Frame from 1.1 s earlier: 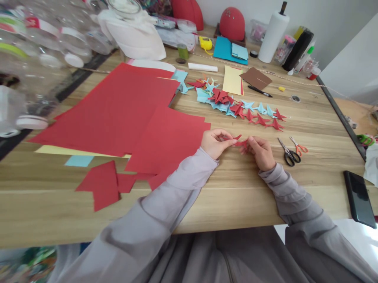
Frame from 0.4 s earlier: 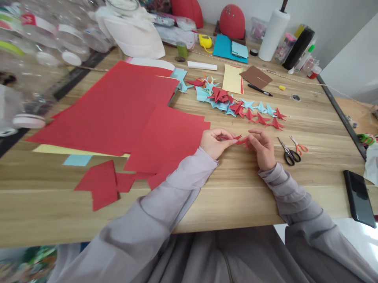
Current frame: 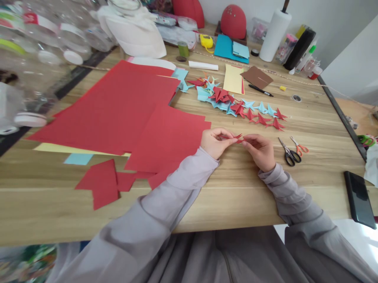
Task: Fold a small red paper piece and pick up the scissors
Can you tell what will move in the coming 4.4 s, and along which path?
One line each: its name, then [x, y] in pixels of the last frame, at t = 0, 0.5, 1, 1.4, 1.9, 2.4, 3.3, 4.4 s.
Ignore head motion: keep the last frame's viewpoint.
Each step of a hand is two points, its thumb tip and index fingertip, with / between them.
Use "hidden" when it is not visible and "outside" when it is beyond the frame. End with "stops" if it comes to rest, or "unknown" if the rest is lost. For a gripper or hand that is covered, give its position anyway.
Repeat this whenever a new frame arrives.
left hand: [241, 139]/[233, 139] [240, 139]/[233, 139] [240, 140]/[233, 139] [240, 140]/[233, 139] [241, 139]/[233, 139] [240, 139]/[233, 139] [238, 138]/[233, 135] [240, 147]/[245, 140]
right hand: [242, 142]/[242, 139] [241, 142]/[241, 141] [242, 143]/[241, 142] [242, 143]/[242, 144] [241, 143]/[241, 139] [255, 132]/[249, 133] [246, 139]/[249, 137] [243, 146]/[237, 144]

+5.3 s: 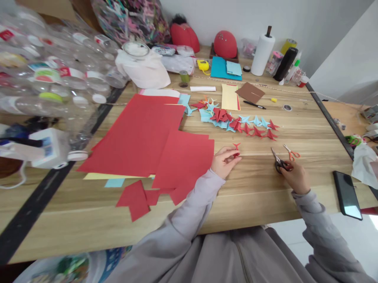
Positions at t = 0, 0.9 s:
black-handled scissors: [279, 162] [258, 185]
right hand: [280, 167]/[282, 163] [262, 184]/[246, 189]

